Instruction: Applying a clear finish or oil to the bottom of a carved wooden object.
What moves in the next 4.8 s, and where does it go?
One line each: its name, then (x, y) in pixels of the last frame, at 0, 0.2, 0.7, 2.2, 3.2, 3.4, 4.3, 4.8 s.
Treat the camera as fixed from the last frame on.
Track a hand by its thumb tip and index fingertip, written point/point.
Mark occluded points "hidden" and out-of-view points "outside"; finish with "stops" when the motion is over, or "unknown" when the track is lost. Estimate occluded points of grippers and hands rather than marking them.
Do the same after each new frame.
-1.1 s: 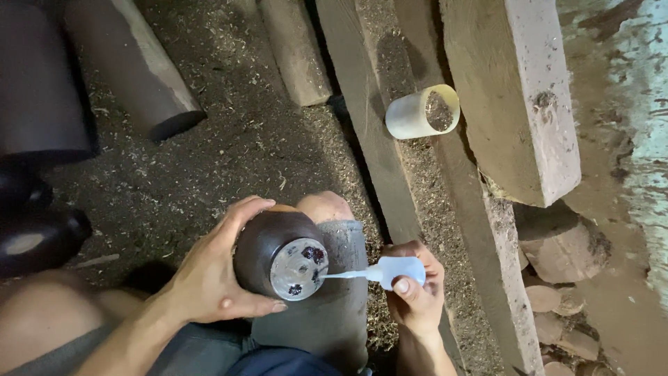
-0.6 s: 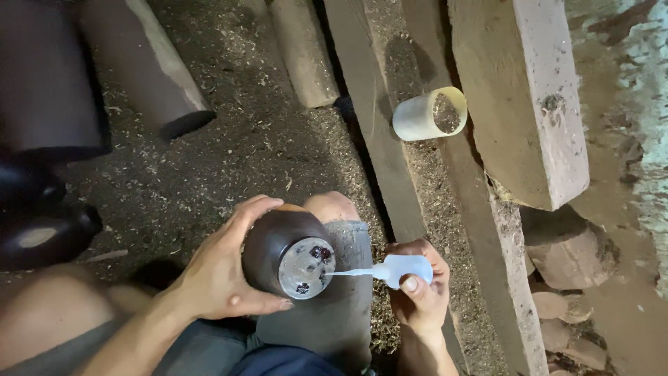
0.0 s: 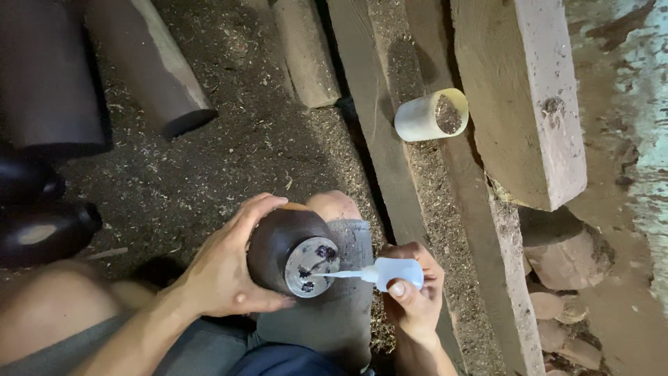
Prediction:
small white squeeze bottle with nozzle: (396, 274) (397, 273) (401, 275) (388, 261) (386, 278) (385, 276) (403, 276) (403, 263)
right hand: (398, 287)/(389, 263) (399, 287)/(390, 262) (404, 287)/(393, 264) (392, 275)/(381, 255) (386, 290)/(376, 270) (386, 288)/(376, 269) (407, 287)/(394, 268) (408, 271)/(394, 254)

